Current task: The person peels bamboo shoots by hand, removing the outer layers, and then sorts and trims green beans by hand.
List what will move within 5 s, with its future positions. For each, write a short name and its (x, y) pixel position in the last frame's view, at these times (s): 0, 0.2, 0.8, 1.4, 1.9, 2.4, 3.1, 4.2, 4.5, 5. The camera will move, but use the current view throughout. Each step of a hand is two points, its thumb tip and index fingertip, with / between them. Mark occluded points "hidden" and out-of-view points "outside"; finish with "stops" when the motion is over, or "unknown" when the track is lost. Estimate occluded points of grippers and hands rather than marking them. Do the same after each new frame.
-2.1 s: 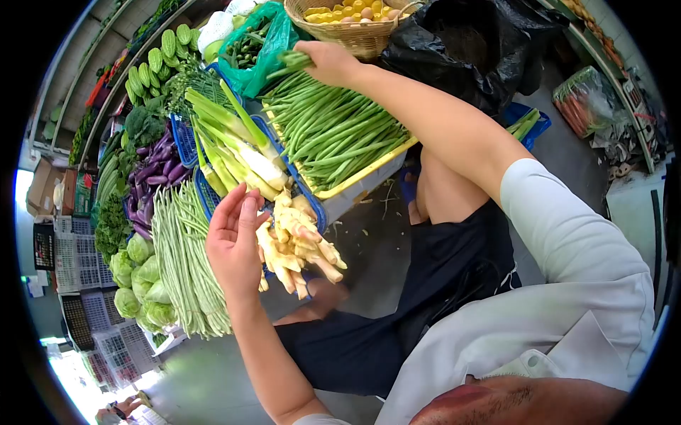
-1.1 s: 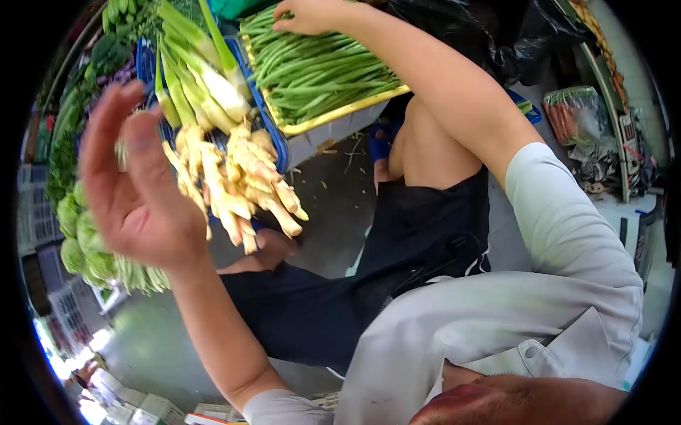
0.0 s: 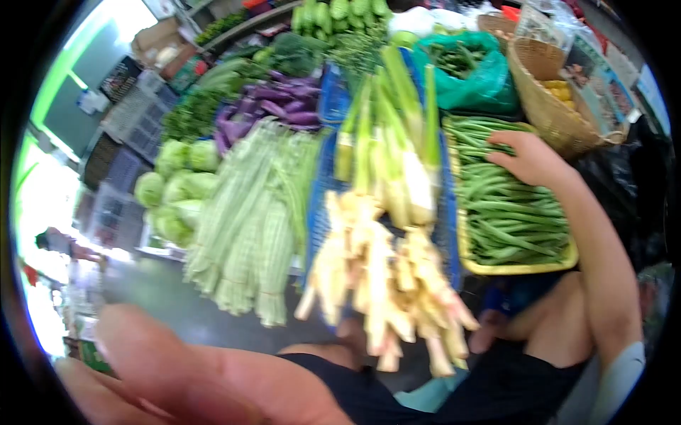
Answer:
single long green bean: hidden hidden hidden hidden hidden hidden (504, 165) (340, 137) (339, 134) (335, 125)
right hand: (490, 155)/(491, 140) (494, 156)/(494, 141) (486, 156)/(488, 138) (492, 158)/(492, 141) (501, 130)/(499, 119) (486, 141)/(478, 136) (519, 87)/(494, 72) (447, 223)/(444, 209) (450, 216)/(439, 209) (457, 210)/(440, 194)

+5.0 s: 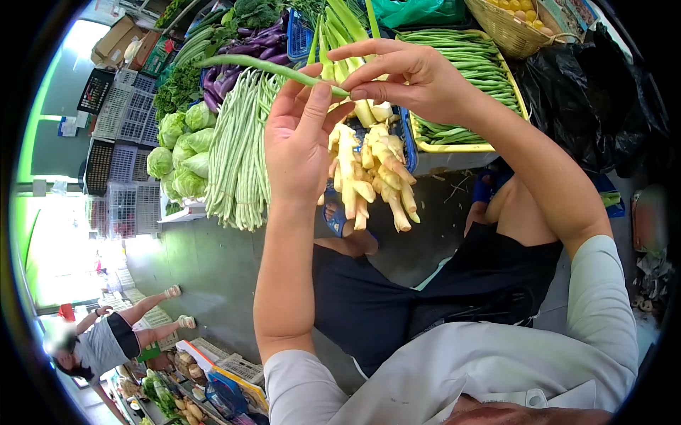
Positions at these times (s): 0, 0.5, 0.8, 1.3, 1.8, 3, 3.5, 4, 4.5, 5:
single long green bean: (275, 68) (289, 84) (283, 85) (292, 82) (290, 85) (286, 85) (282, 84) (395, 30) hidden hidden
left hand: (312, 88)/(319, 69) (331, 93)/(337, 73) (312, 92)/(320, 72) (325, 91)/(332, 71) (330, 91)/(333, 72) unknown
right hand: (360, 94)/(347, 87) (364, 84)/(349, 80) (363, 90)/(344, 81) (369, 86)/(354, 80) (366, 78)/(352, 77) (367, 82)/(354, 82) (362, 77)/(351, 79) (448, 29)/(442, 21) (466, 50)/(464, 39) (448, 55)/(448, 50)

